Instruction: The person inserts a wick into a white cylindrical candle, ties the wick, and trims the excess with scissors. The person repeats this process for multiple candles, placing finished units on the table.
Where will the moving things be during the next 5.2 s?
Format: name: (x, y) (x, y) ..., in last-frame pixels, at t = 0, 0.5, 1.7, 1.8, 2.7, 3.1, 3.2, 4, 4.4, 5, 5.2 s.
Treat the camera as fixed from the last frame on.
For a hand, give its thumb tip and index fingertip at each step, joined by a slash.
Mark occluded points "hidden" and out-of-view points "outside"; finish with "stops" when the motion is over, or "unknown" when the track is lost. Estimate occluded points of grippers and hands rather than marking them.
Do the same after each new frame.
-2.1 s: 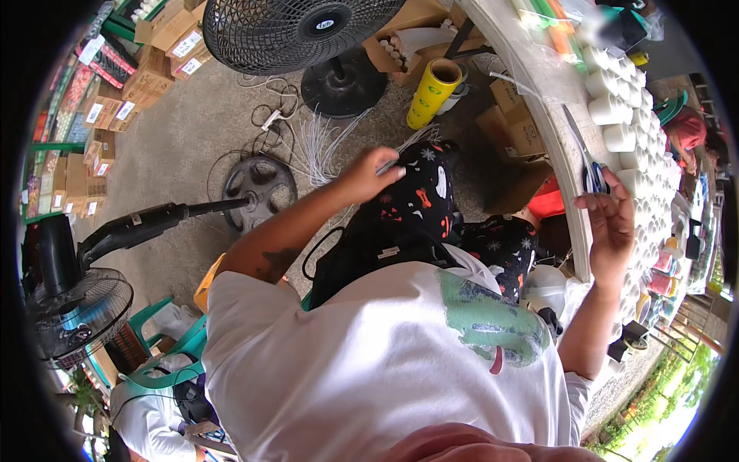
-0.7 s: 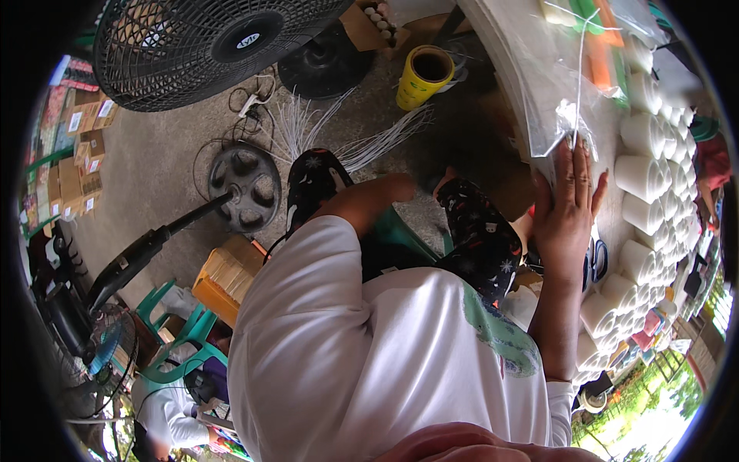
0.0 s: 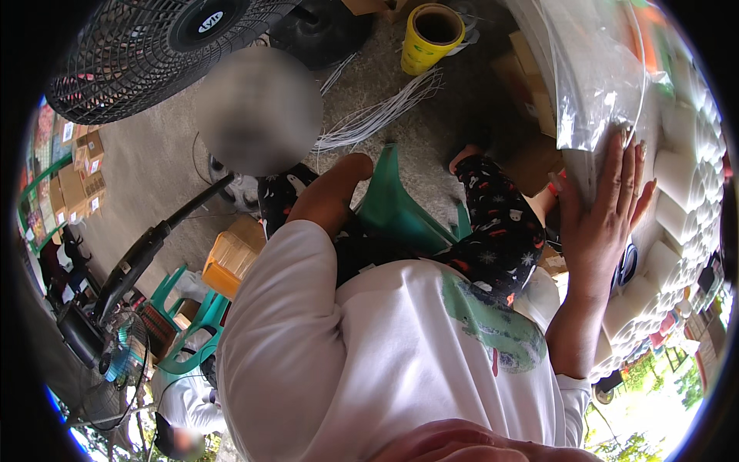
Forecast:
bundle of white wicks: (352, 129) (352, 129) (352, 129) (352, 129) (328, 121) (330, 129) (334, 131) (336, 132) (336, 135) (335, 129) (326, 129)
left hand: (367, 171)/(362, 165) (383, 211)/(369, 197) (336, 160)/(322, 143) (335, 159)/(321, 143) (328, 140)/(302, 148) (332, 141)/(321, 148) (334, 143)/(327, 152) (329, 144)/(328, 150) (324, 148)/(326, 151) (317, 145)/(320, 146) (311, 141)/(316, 141)
right hand: (568, 169)/(617, 133) (571, 190)/(613, 146) unknown

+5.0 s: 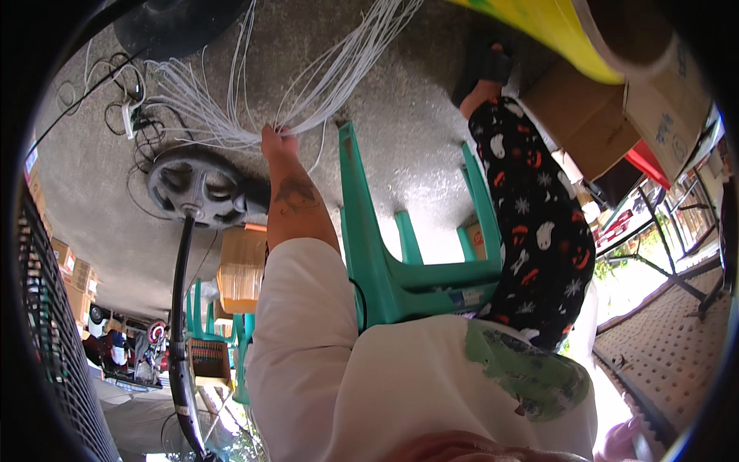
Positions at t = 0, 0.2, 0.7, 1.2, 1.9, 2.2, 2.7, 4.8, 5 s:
bundle of white wicks: (281, 131) (268, 152) (311, 302) outside outside hidden hidden hidden hidden
single white wick: hidden hidden hidden hidden (532, 253) (519, 234) hidden hidden hidden
left hand: (265, 126)/(270, 124) (254, 129)/(260, 126) (220, 157)/(242, 143) outside unknown

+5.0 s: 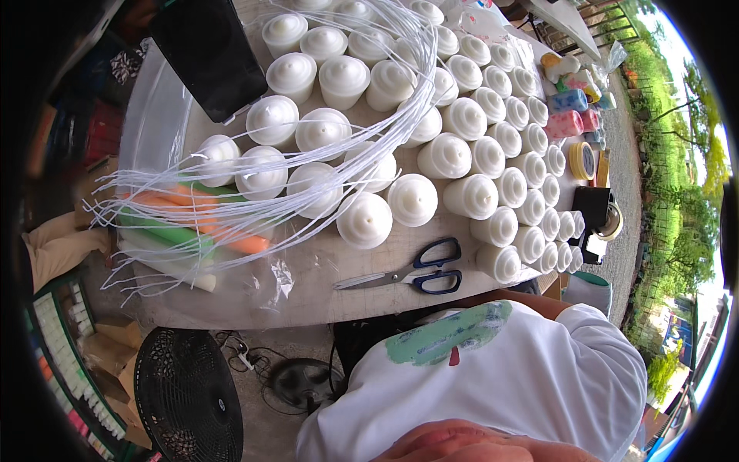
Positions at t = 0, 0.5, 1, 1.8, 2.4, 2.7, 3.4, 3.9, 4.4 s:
bundle of white wicks: (352, 144) (282, 204) stops
single white wick: hidden hidden (453, 329) (511, 393) (483, 364) (489, 389) (490, 383) (503, 367) (501, 412)
white cylindrical candle: (364, 219) (364, 219) (364, 219) (351, 190) (452, 349) (456, 367) (465, 370) (471, 402) (476, 407)
left hand: (332, 348)/(330, 351) (309, 317)/(306, 317) (304, 313)/(301, 303) (369, 193)/(322, 161) (427, 353)/(438, 311) (430, 370)/(454, 334) (447, 372)/(459, 338) (468, 378)/(466, 394) (461, 379)/(479, 410)

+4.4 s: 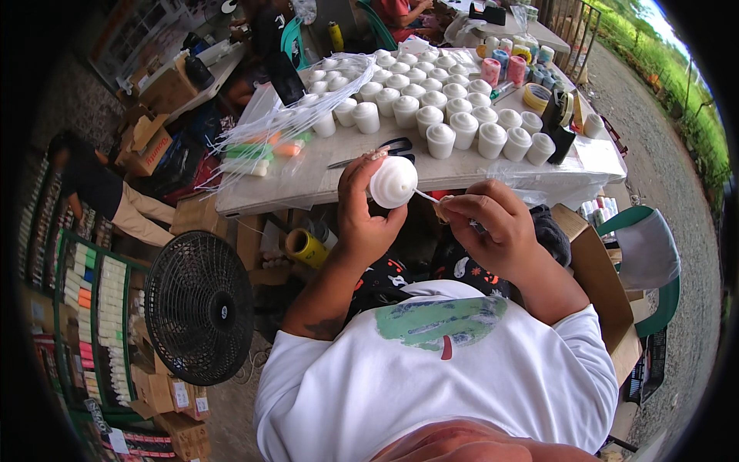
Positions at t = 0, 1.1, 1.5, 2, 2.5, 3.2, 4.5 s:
single white wick: (436, 201) (523, 219) (513, 193) (510, 191) (474, 190) (476, 201) (440, 194)
white cylindrical candle: (393, 181) (362, 166) (360, 153) stops
left hand: (401, 198)/(379, 159) (374, 169)/(352, 146) (437, 188)/(432, 184) (457, 243)/(459, 241) (437, 238)/(435, 240) (422, 225)/(419, 221) (371, 153)/(352, 138)
right hand: (452, 215)/(450, 203) (509, 151)/(503, 155) (538, 120)/(532, 121) (545, 121)/(537, 123) (490, 161)/(479, 154) (468, 210)/(456, 201) (442, 201)/(442, 203)

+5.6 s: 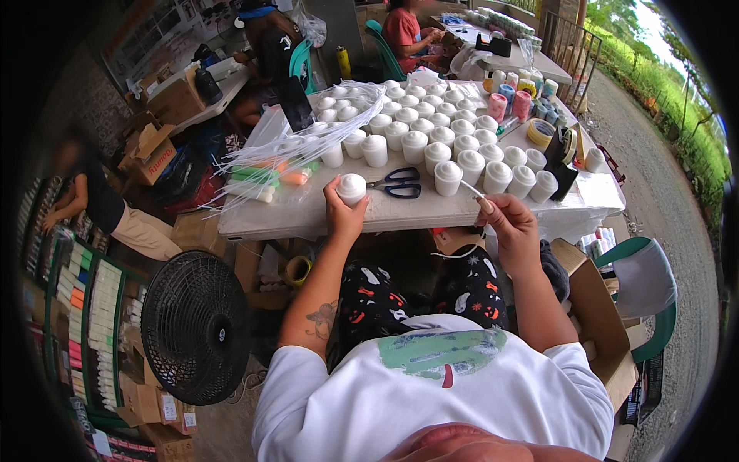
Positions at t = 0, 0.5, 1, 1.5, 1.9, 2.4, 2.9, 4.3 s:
single white wick: (479, 214) (474, 227) (485, 237) (449, 250) (448, 249) (463, 273) (453, 266) (496, 169)
left hand: (368, 197)/(336, 177) (410, 236)/(415, 225) (413, 243)/(417, 240) (440, 252)/(436, 252) (439, 246)/(440, 239) (458, 261)/(467, 244) (454, 248)/(459, 241) (365, 205)/(332, 178)
right hand: (486, 205)/(480, 204) (543, 182)/(529, 175) (548, 191)/(536, 183) (458, 267)/(462, 244) (456, 261)/(455, 250) (466, 226)/(454, 224) (455, 236)/(442, 227) (506, 138)/(507, 139)

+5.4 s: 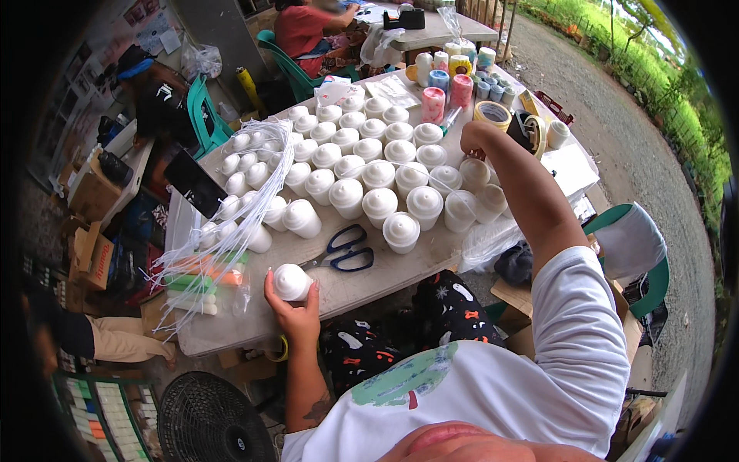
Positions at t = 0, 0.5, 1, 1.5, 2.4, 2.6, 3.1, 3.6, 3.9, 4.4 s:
white cylindrical candle: (292, 282) (294, 280) (294, 279) (290, 273) (261, 303) (311, 319) (221, 305) (231, 318) (252, 304) (282, 285)
thin metal rod: hidden hidden hidden hidden (360, 323) (371, 327) (361, 345) (356, 340) (509, 174) (490, 133)
left hand: (314, 286)/(269, 273) (314, 285)/(270, 271) (318, 282)/(271, 269) (306, 272)/(270, 265) (217, 318)/(249, 283) (295, 327)/(298, 286) (192, 324)/(212, 291) (193, 338)/(217, 303) (223, 317)/(230, 292) (299, 282)/(263, 272)
right hand: (469, 147)/(473, 153) (483, 147)/(489, 146) (496, 148)/(495, 148) (494, 105)/(488, 107) (475, 344)/(453, 339) (462, 347)/(441, 341) (476, 340)/(458, 338) (488, 348)/(468, 347) (532, 250)/(527, 232) (500, 163)/(497, 150)

